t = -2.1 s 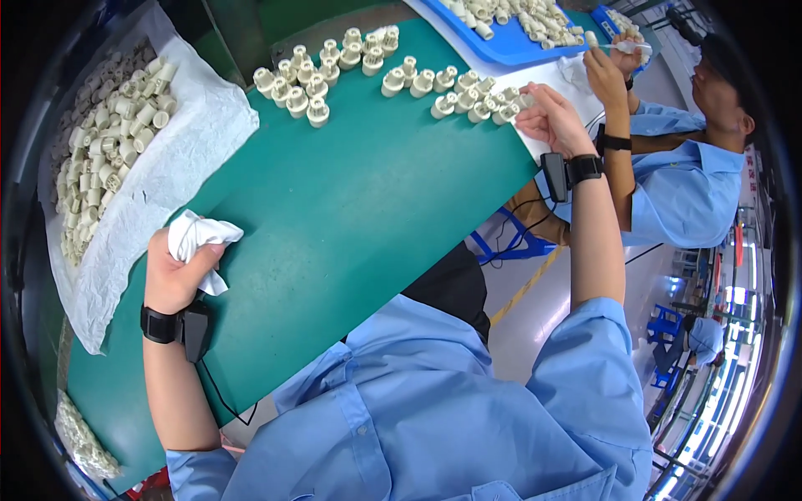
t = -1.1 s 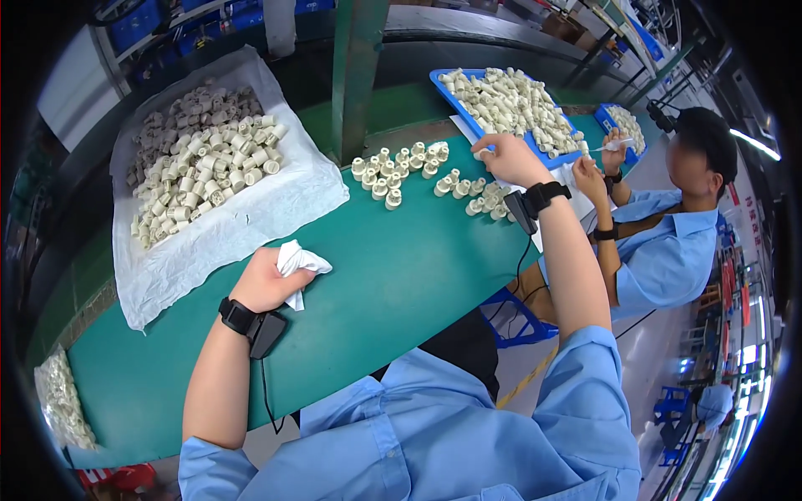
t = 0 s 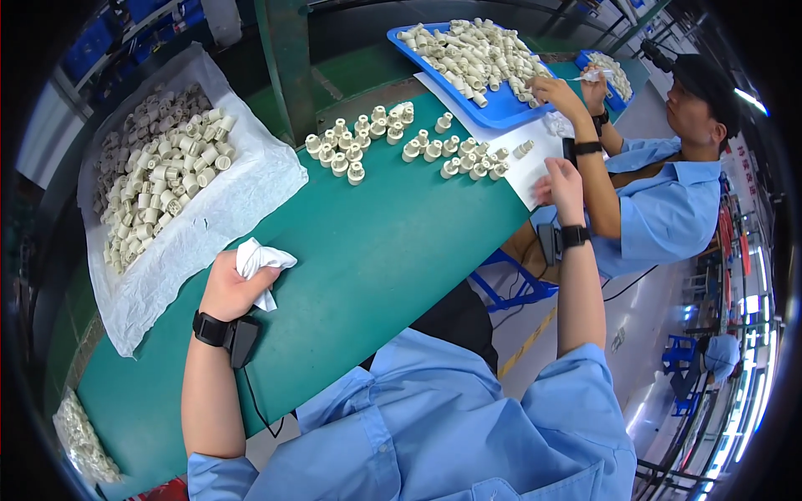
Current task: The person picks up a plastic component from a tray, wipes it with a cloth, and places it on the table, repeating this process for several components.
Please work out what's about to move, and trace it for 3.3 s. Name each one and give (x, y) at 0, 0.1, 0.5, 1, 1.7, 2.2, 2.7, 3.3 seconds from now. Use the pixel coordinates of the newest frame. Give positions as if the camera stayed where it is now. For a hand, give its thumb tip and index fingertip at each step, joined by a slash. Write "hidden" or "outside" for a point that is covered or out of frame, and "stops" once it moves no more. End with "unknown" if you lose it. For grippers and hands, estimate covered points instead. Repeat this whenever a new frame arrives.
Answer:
cream plastic component: (523, 149) (523, 149) (523, 149) (523, 149) (523, 149) (522, 153) (463, 106) (419, 123)
right hand: (545, 160)/(543, 167) (544, 145)/(538, 155) (530, 131)/(522, 147) (529, 133)/(523, 149) (529, 134)/(521, 147) (528, 140)/(521, 147) (473, 97)/(473, 98) (429, 115)/(433, 106)

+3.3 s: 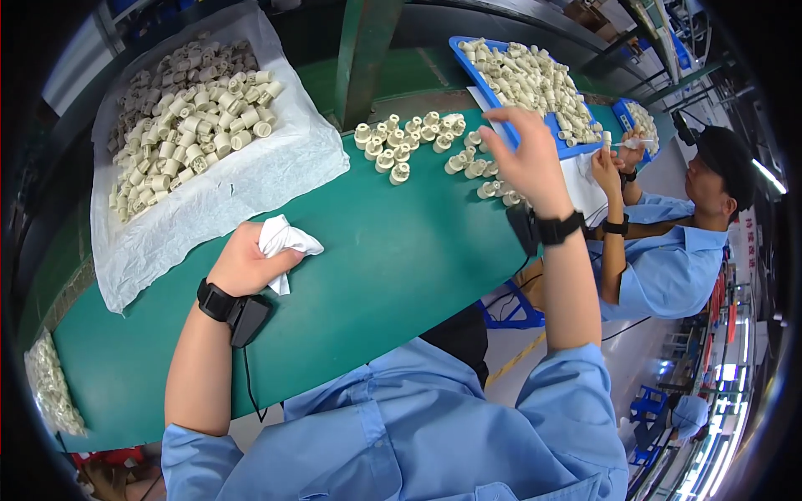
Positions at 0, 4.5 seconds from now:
right hand: (485, 134)/(492, 126) (454, 222)/(467, 249)

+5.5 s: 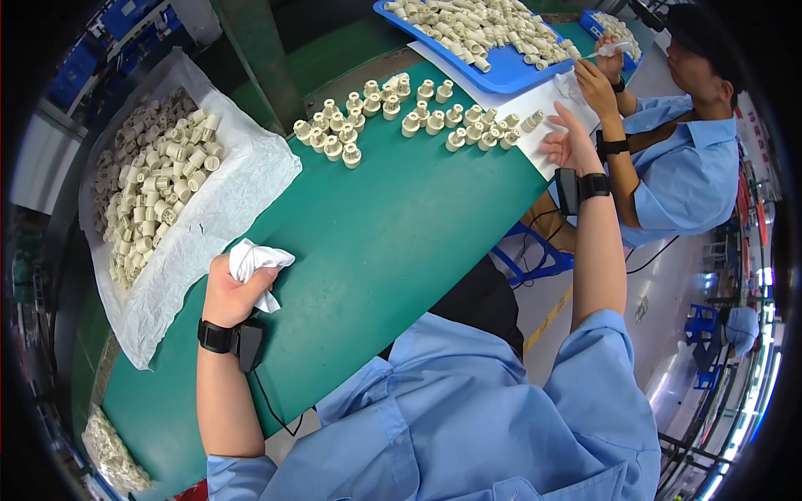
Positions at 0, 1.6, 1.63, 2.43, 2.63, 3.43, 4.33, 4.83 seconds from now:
cream plastic component: (533, 121) (533, 121) (533, 121) (425, 137) stops
cream plastic component: hidden hidden hidden (491, 117) (491, 117) (491, 117) (491, 117) (518, 132)
right hand: (559, 102)/(548, 118) (541, 121)/(533, 117) (542, 123)/(534, 118) (443, 126)/(440, 112) (530, 81)/(534, 79) (547, 103)/(527, 121) (537, 113)/(530, 130) (532, 112)/(525, 123)

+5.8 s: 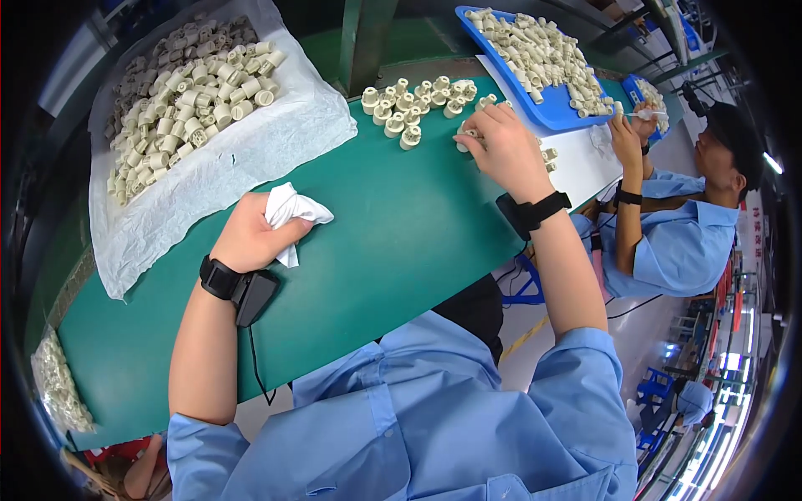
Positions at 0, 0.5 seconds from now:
right hand: (468, 136)/(476, 128) (420, 178)/(435, 190)

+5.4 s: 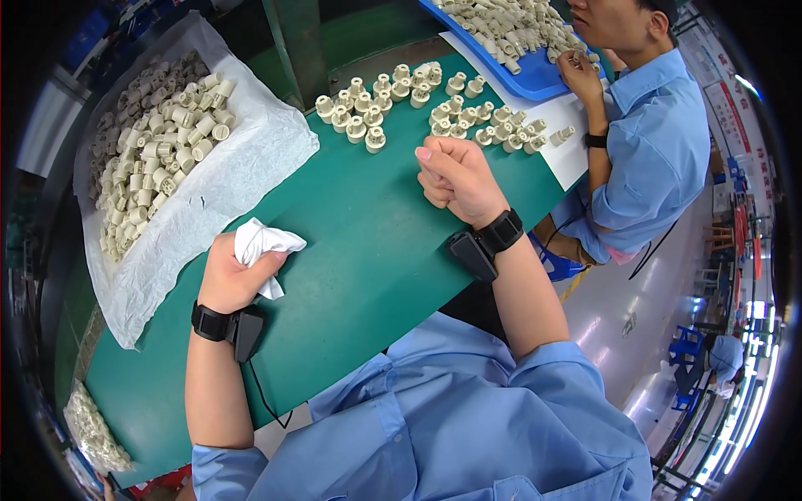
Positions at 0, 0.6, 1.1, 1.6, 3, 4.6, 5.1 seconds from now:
cream plastic component: (563, 134) (563, 134) (563, 134) (563, 134) (551, 146) hidden hidden
right hand: (423, 151)/(450, 175) (436, 152)/(461, 179) (585, 137)/(584, 151) (570, 119)/(565, 139) (549, 123)/(542, 136) outside unknown

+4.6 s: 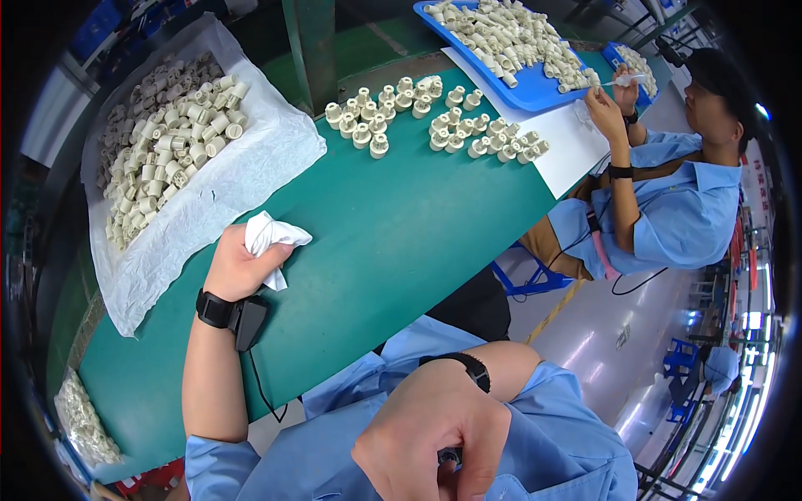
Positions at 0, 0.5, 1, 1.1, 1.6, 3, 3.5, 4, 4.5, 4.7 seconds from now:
cream plastic component: hidden hidden (545, 174) (545, 174) (545, 174) (536, 181) (485, 175) (462, 169) stops

